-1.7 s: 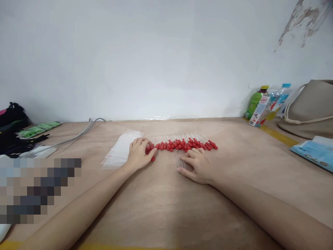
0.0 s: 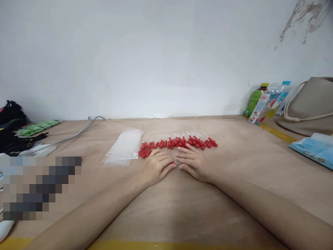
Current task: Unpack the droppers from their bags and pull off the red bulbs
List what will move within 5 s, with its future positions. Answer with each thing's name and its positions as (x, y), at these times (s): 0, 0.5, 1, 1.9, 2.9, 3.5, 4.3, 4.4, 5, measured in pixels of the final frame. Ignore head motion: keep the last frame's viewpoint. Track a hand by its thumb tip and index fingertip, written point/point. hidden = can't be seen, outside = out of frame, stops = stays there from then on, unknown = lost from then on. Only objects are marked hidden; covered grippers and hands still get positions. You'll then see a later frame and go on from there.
bagged dropper with red bulb: (176, 163) (176, 166) (158, 162) (152, 152) (141, 150) hidden hidden hidden hidden
bagged dropper with red bulb: hidden hidden hidden hidden hidden (145, 140) (146, 132) (158, 137) (178, 160)
clear glass dropper tube: hidden hidden (183, 162) (186, 150) (190, 155) hidden hidden hidden hidden
left hand: (175, 165)/(176, 164) (173, 167)/(174, 167) (162, 161)/(163, 161) (158, 151)/(156, 148) (142, 150)/(146, 149) (141, 143)/(139, 145) (144, 138)/(141, 141) (151, 142)/(150, 143) (169, 163)/(172, 159)
right hand: (180, 167)/(174, 160) (182, 168)/(178, 169) (187, 164)/(182, 163) (193, 153)/(188, 149) (195, 154)/(193, 156) (187, 160)/(186, 157) (194, 148)/(191, 148) (194, 148)/(191, 143) (182, 162)/(178, 158)

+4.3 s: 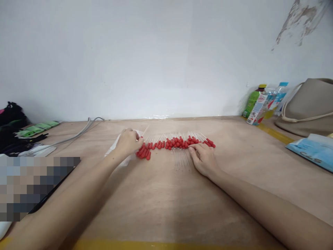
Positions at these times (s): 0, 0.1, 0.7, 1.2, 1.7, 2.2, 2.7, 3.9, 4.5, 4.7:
bagged dropper with red bulb: (144, 133) (156, 138) (176, 161) (177, 162) (175, 166) (172, 168) (152, 148) hidden hidden hidden
bagged dropper with red bulb: hidden hidden hidden hidden hidden hidden hidden (148, 142) (171, 152) (173, 161)
left hand: (142, 139)/(139, 142) (150, 143)/(149, 144) (167, 163)/(170, 160) (173, 165)/(174, 162) (171, 167)/(173, 166) (171, 169)/(173, 168) (155, 150)/(157, 152) (149, 144)/(142, 148) (163, 159)/(161, 160) (164, 164)/(162, 162)
right hand: (192, 149)/(189, 149) (191, 149)/(189, 144) (180, 163)/(176, 158) (178, 166)/(173, 160) (179, 168)/(175, 167) (183, 170)/(177, 166) (191, 156)/(186, 154) (192, 155)/(187, 154) (186, 157)/(187, 140) (183, 164)/(179, 151)

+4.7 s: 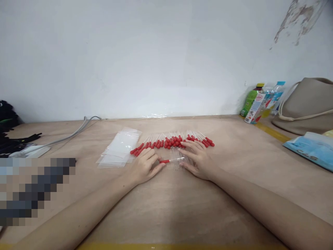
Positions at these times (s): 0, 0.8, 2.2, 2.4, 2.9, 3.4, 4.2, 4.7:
bagged dropper with red bulb: (172, 160) (174, 165) (129, 147) (130, 149) hidden hidden hidden hidden
bagged dropper with red bulb: hidden hidden hidden hidden (142, 141) (169, 147) (176, 162) (175, 165)
left hand: (163, 164)/(161, 162) (172, 168)/(174, 164) (137, 145)/(133, 146) (137, 143)/(135, 145) (140, 143)/(138, 147) (160, 152)/(159, 152) (171, 165)/(174, 162) (173, 166)/(175, 165)
right hand: (182, 163)/(178, 150) (176, 167)/(172, 163) (192, 152)/(189, 152) (191, 154)/(187, 153) (184, 163)/(184, 152) (191, 150)/(189, 138) (179, 165)/(175, 161) (180, 166)/(173, 166)

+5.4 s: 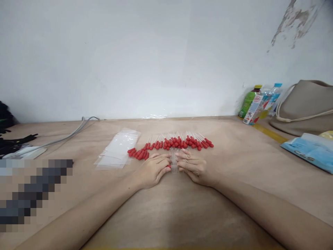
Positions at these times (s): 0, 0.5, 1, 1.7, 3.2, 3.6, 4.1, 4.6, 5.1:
bagged dropper with red bulb: (172, 169) (139, 141) (130, 148) hidden hidden hidden hidden hidden hidden
bagged dropper with red bulb: hidden hidden hidden (148, 142) (172, 157) (175, 162) (175, 166) (175, 169) (171, 171)
left hand: (169, 169)/(172, 168) (142, 143)/(146, 141) (137, 147)/(135, 143) (148, 143)/(142, 146) (163, 160)/(166, 159) (171, 165)/(172, 160) (173, 167)/(172, 166) (172, 170)/(172, 171) (168, 172)/(171, 173)
right hand: (182, 169)/(176, 167) (185, 155)/(180, 150) (181, 157)/(179, 156) (175, 165)/(175, 156) (187, 153)/(183, 148) (179, 163)/(178, 163) (179, 167)/(175, 166) (180, 170)/(176, 170) (183, 172)/(177, 169)

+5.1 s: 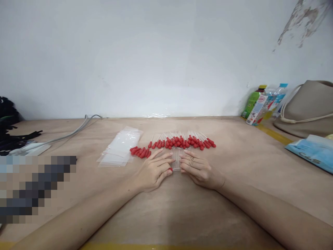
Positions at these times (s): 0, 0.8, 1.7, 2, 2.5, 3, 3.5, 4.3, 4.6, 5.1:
bagged dropper with red bulb: (173, 170) (130, 143) hidden hidden hidden hidden hidden hidden hidden hidden
bagged dropper with red bulb: hidden hidden (152, 141) (147, 131) (171, 153) (174, 159) (176, 163) (172, 165) (150, 149) (130, 142)
left hand: (170, 171)/(173, 171) (137, 143)/(134, 140) (152, 144)/(146, 145) (148, 137)/(144, 138) (161, 159)/(163, 157) (167, 162)/(168, 160) (172, 165)/(174, 161) (166, 166)/(170, 164) (152, 150)/(155, 146) (137, 141)/(134, 138)
right hand: (185, 171)/(179, 168) (191, 153)/(188, 153) (191, 150)/(188, 149) (195, 150)/(192, 148) (195, 148)/(192, 146) (182, 163)/(179, 155) (179, 165)/(173, 158) (187, 167)/(179, 164) (196, 150)/(193, 145) (194, 152)/(191, 154)

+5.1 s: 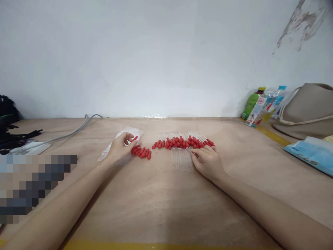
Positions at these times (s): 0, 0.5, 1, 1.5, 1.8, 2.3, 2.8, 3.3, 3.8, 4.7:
bagged dropper with red bulb: (156, 143) (156, 143) (155, 143) (158, 144) (170, 153) (174, 163) (176, 165) (176, 167) (175, 170) (153, 158)
left hand: (137, 141)/(134, 138) (143, 142)/(142, 143) (154, 147)/(150, 148) (151, 149)/(152, 149) (157, 160)/(158, 159) (162, 166)/(165, 160) (173, 168)/(174, 165) (172, 168)/(175, 167) (172, 172)/(174, 172) (155, 156)/(158, 157)
right hand: (194, 153)/(191, 154) (183, 166)/(185, 160) (188, 158)/(189, 154) (194, 154)/(192, 149) (194, 151)/(193, 146) (183, 165)/(179, 162) (179, 168)/(175, 163) (179, 169)/(174, 167) (182, 173)/(175, 171) (189, 164)/(183, 161)

